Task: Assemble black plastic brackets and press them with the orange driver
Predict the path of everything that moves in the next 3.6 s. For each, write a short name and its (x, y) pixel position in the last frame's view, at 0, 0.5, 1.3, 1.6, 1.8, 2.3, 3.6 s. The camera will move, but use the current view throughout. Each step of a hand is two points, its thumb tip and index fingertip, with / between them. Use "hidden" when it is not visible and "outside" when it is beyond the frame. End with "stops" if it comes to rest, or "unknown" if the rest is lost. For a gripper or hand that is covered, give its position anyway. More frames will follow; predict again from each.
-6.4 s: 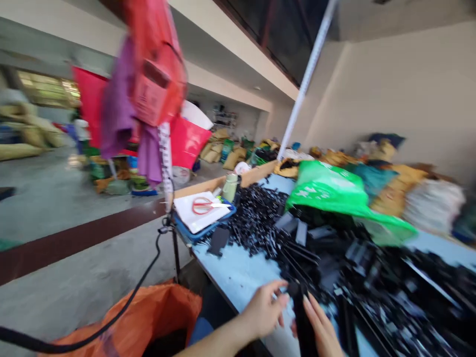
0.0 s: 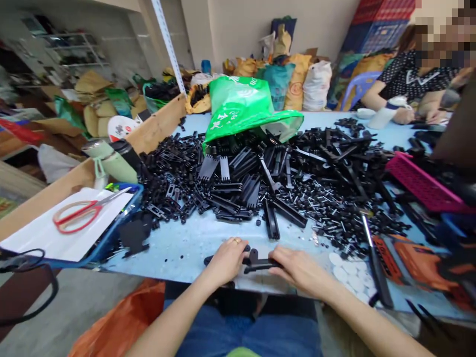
black slotted bracket plate: (237, 257) (232, 252) (241, 249) (244, 248) (244, 248) (243, 249) (231, 256)
short black hinge link: (209, 262) (205, 259) (225, 263) (232, 264) (232, 264) (232, 264) hidden
long black bracket arm: (262, 265) (253, 263) (264, 268) (268, 270) stops
left hand: (243, 252)/(249, 243) (252, 272)/(246, 246) unknown

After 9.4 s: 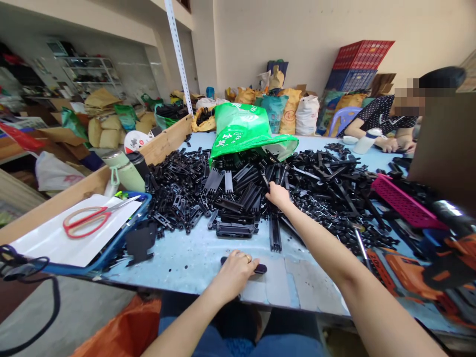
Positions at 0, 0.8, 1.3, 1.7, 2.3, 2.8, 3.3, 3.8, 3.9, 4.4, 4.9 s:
black slotted bracket plate: (249, 267) (245, 267) (239, 267) (259, 263) (259, 263) (256, 264) (258, 266) (270, 331) (263, 330) (245, 256) (244, 254)
short black hinge link: (225, 261) (217, 266) (213, 269) (244, 280) (244, 280) (244, 280) (247, 287) hidden hidden hidden hidden
long black bracket arm: (267, 183) (270, 284) (261, 275) (284, 276) (292, 280) (292, 280) (282, 279) (306, 337) (292, 327) hidden hidden
left hand: (252, 271)/(260, 264) (259, 271)/(258, 253) (261, 286)/(252, 267) (269, 234)/(271, 232) (238, 238)/(240, 242) (236, 252)/(240, 250) (249, 271)/(252, 254) (259, 293)/(257, 304) (251, 312)/(262, 325) (257, 268)/(248, 240) (253, 266)/(246, 239)
right hand: (266, 187)/(269, 185) (275, 289)/(278, 283) (267, 280)/(271, 274) (284, 284)/(283, 276) (305, 215)/(304, 210) (278, 264)/(285, 270) (277, 280)/(272, 263) (303, 309)/(298, 315) (294, 312)/(276, 313) (241, 220)/(242, 215) (237, 221)/(241, 213)

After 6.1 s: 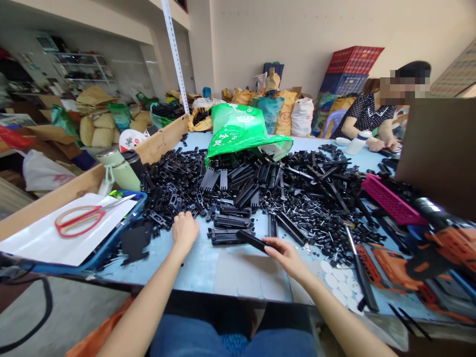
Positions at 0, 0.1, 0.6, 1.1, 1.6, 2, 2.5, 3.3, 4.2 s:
black slotted bracket plate: (254, 242) (257, 252) (249, 257) (241, 262) (246, 270) (248, 252) (251, 242) (252, 264) (251, 262)
short black hinge link: hidden hidden hidden (198, 241) (220, 249) (227, 248) (239, 243) hidden (223, 260)
long black bracket arm: hidden hidden hidden hidden hidden hidden hidden (302, 192) (266, 267)
left hand: (198, 218)/(195, 215) (192, 220)/(189, 218) (183, 231)/(186, 225) (196, 251)/(197, 241) (219, 244)/(221, 238) (229, 246)/(229, 239) (238, 250)/(239, 234) (245, 265)/(263, 258) (254, 251)/(254, 247)
right hand: (267, 247)/(262, 240) (265, 259)/(261, 248) unknown

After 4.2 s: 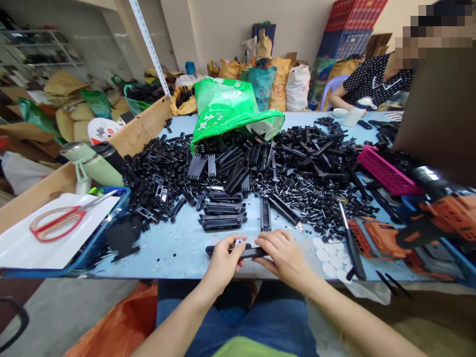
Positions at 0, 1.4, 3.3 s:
short black hinge link: (211, 250) (241, 261) hidden
long black bracket arm: (254, 253) (274, 260) hidden
left hand: (241, 238)/(242, 233) (262, 208)/(265, 206) unknown
right hand: (257, 258)/(258, 247) (280, 267)/(278, 257) unknown

